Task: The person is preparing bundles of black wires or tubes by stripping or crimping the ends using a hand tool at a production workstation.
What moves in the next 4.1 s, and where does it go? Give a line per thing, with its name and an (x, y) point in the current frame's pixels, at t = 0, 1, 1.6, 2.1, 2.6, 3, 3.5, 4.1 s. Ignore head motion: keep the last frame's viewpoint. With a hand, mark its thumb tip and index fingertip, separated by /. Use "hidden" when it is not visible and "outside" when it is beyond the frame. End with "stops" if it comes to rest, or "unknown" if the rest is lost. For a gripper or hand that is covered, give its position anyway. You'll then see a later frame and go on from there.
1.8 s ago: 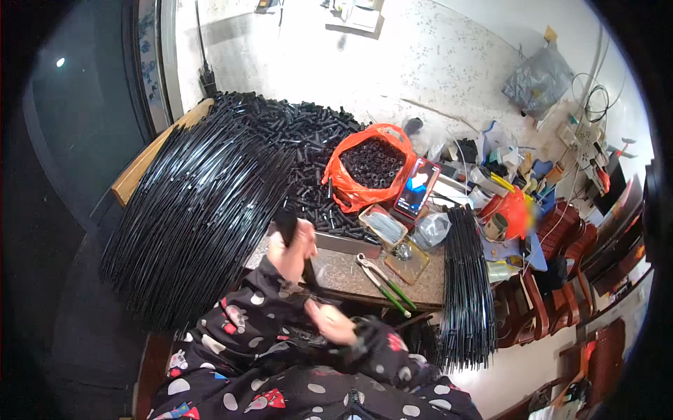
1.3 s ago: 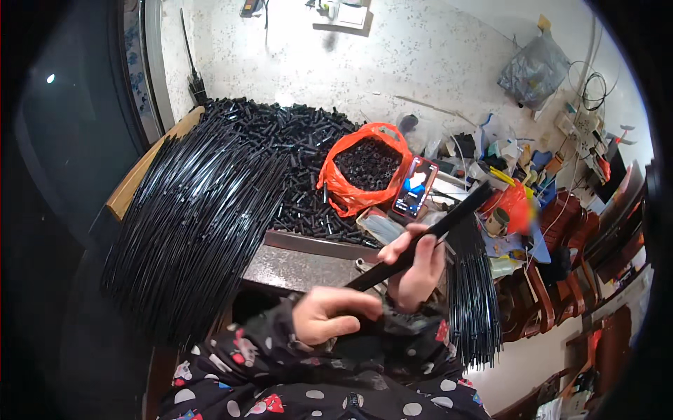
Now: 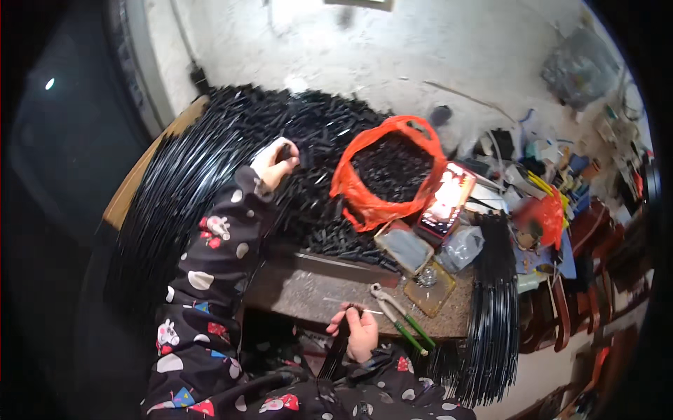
bundle of black umbrella ribs: (336, 352) (326, 377) (321, 382) stops
black plastic runner tube: (284, 153) (299, 290) (270, 282) (293, 317) (290, 318) (288, 317) (289, 321) (289, 329)
left hand: (296, 161)/(295, 158) (306, 287)/(301, 282) (296, 291)/(302, 290) (315, 328)/(325, 317) (312, 331)/(320, 319) (310, 331)/(318, 320) (312, 333)/(318, 319) (313, 338)/(315, 326)
right hand: (351, 309)/(343, 306) (351, 323)/(350, 319) (339, 325)/(338, 321) (331, 333)/(338, 324) (330, 333)/(337, 323) (327, 332)/(335, 324) (328, 331)/(335, 323) (325, 332)/(324, 329)

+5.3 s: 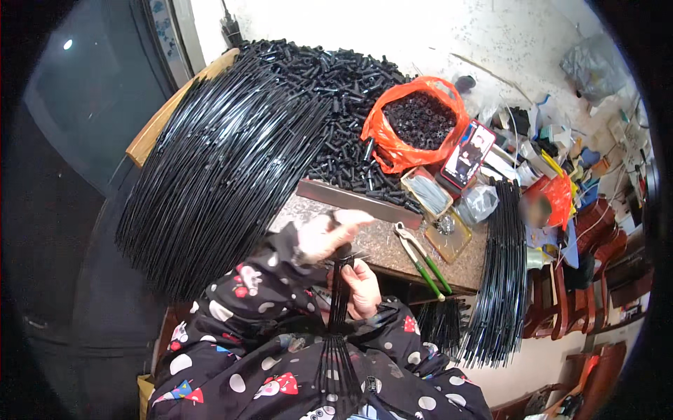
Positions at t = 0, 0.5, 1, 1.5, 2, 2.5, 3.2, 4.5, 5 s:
bundle of black umbrella ribs: (336, 320) (337, 322) (335, 320) (336, 320) (337, 325) (338, 319) (337, 320) (336, 295) (339, 279)
black plastic runner tube: (341, 239) (344, 235) (339, 233) (339, 237) (339, 240) (361, 244) (364, 252) (348, 245) (345, 242)
left hand: (348, 224)/(361, 218) (340, 241)/(353, 224) (341, 244)/(349, 226) (348, 243)/(336, 231) (343, 247)/(335, 237) (349, 275)/(354, 243) (342, 273)/(346, 262) (355, 286)/(359, 255) (351, 274)/(352, 258)
right hand: (342, 268)/(339, 269) (347, 267)/(342, 269) (343, 269)/(338, 269) (342, 268)/(337, 266) (341, 272)/(336, 269) (353, 271)/(349, 268) (363, 280)/(350, 269) (346, 272)/(357, 267) (348, 263)/(367, 249)

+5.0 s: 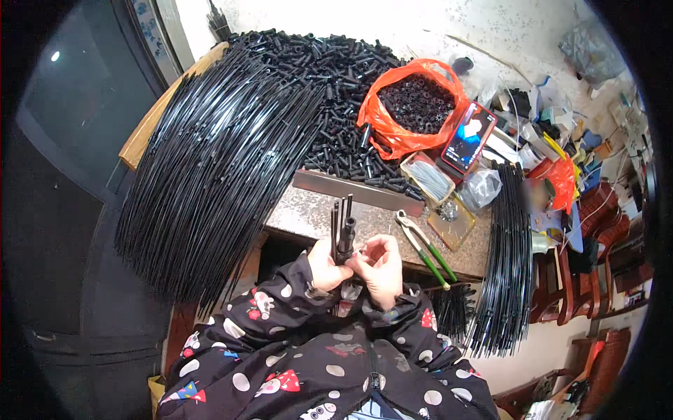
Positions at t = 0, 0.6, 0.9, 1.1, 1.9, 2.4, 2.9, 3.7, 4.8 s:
bundle of black umbrella ribs: (342, 275) (335, 252) (338, 250) (335, 242) (301, 246) (312, 231) (312, 221) (305, 228) (276, 227)
black plastic runner tube: (347, 237) (333, 232) (343, 234) (344, 218) (314, 219) (325, 207) (325, 196) (323, 204) (271, 204)
green-handled pincers: (424, 247) (424, 247) (417, 249) (405, 252) (369, 289) (378, 273) (389, 265) (366, 286) (406, 253)
left hand: (354, 269)/(354, 253) (364, 248)/(357, 240) (371, 252)/(371, 241) (374, 278)/(370, 196) (341, 310)/(338, 207) (351, 287)/(344, 220) (355, 277)/(343, 224) (352, 272)/(332, 234) (314, 247)/(304, 224)
right hand: (350, 259)/(369, 243) (394, 288)/(395, 270) (425, 282)/(428, 260) (408, 298)/(409, 290) (373, 335)/(371, 301) (385, 307)/(384, 276) (389, 303)/(397, 262) (373, 325)/(354, 285) (409, 319)/(407, 287)

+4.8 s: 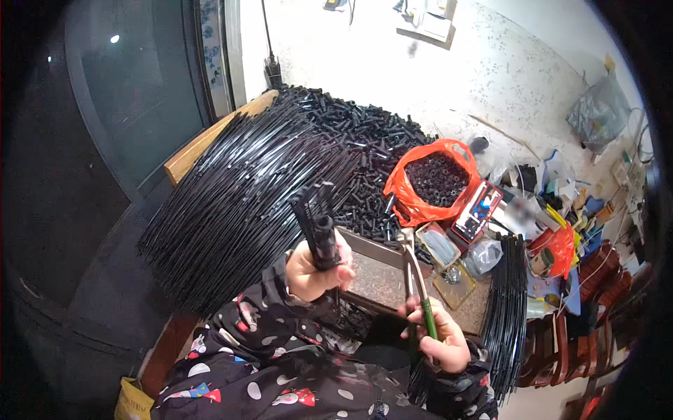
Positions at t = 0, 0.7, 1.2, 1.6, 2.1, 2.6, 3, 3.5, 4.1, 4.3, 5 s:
bundle of black umbrella ribs: (326, 257) (348, 258) (336, 253) (347, 264) (353, 261) (366, 268) (352, 259) (355, 266) (398, 292) (387, 299) (343, 265)
black plastic runner tube: (326, 239) (365, 239) (345, 238) (357, 253) (366, 243) (381, 253) (352, 247) (357, 259) (410, 288) (398, 295) (346, 252)
green-handled pincers: (416, 294) (390, 322) (367, 327) (385, 311) (381, 319) (380, 321) (447, 268) (437, 264) (468, 273) (471, 281) (431, 295)
left hand: (354, 275)/(347, 259) (366, 273)/(361, 262) (365, 259)/(361, 254) (379, 309)/(368, 262) (381, 301)/(367, 264) (398, 289)/(380, 272) (386, 282)/(378, 258) (385, 288)/(379, 266) (428, 320)/(428, 279) (417, 329)/(415, 287) (381, 294)/(380, 250)
right hand: (414, 345)/(415, 320) (414, 350)/(399, 351) (376, 361)/(368, 354) (398, 344)/(397, 330) (380, 343)/(379, 320) (369, 354)/(362, 340) (434, 290)/(441, 281) (449, 285)/(452, 273) (416, 298)/(425, 293) (406, 308)/(417, 301) (406, 329)/(406, 319)

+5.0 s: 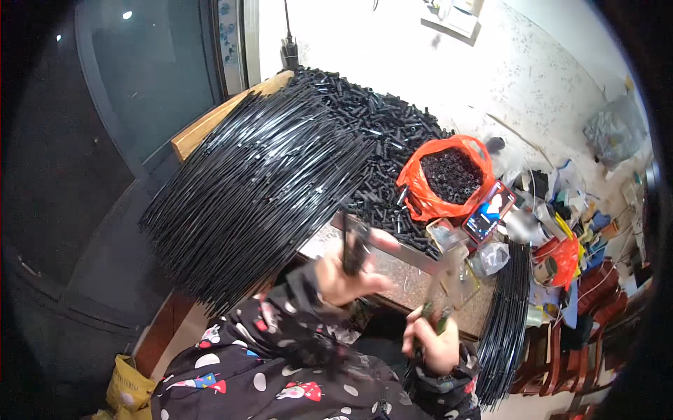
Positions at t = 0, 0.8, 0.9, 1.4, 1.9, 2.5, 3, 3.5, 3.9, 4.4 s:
bundle of black umbrella ribs: (352, 257) (369, 260) (367, 260) (361, 260) (313, 262) (440, 324) (400, 321) (413, 301) (413, 299) (431, 292)
black plastic runner tube: (356, 244) (382, 258) (380, 257) (369, 249) (314, 255) (352, 302) hidden hidden hidden hidden
green-handled pincers: (440, 294) (402, 315) (397, 315) (393, 314) (421, 294) (422, 283) stops
left hand: (390, 291)/(393, 244) (400, 286)/(383, 276) (401, 287)/(386, 273) (398, 281)/(383, 269) (343, 277)/(333, 268) (327, 279)/(350, 286) (394, 317)/(390, 309) (421, 290)/(425, 277) (417, 283)/(421, 276) (435, 234)/(444, 234)
right hand: (411, 328)/(412, 318) (399, 342)/(397, 329) (397, 340)/(395, 322) (387, 333)/(389, 308) (420, 311)/(436, 306) (548, 346)/(547, 312) (432, 313)/(433, 305) (434, 290)/(437, 284) (424, 289)/(424, 281) (452, 273)/(449, 267)

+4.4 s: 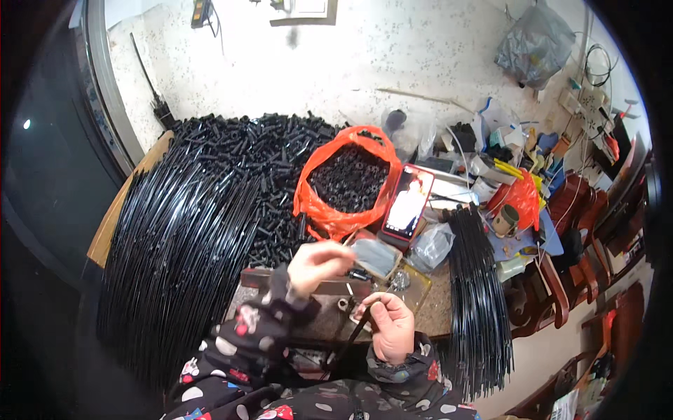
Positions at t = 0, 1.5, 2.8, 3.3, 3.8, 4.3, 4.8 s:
bundle of black umbrella ribs: (350, 338) (307, 383) (329, 381) (323, 390) (306, 404) (298, 399) (264, 380)
green-handled pincers: (353, 310) (353, 310) (353, 310) (353, 310) (353, 310) (353, 310) (364, 326)
round black notched cap: hidden (309, 365) (336, 349) (326, 365) (308, 378) (293, 363) (259, 360)
left hand: (338, 268)/(349, 263) (295, 361)/(304, 352) (320, 361)/(313, 355) (317, 377)/(309, 363) (305, 389)/(327, 369) (283, 372)/(308, 360) (289, 366)/(288, 365)
right hand: (369, 309)/(364, 303) (321, 370)/(329, 359) (340, 357)/(340, 337) (331, 371)/(333, 358) (312, 377)/(328, 348) (312, 379)/(321, 368) (372, 352)/(376, 336)

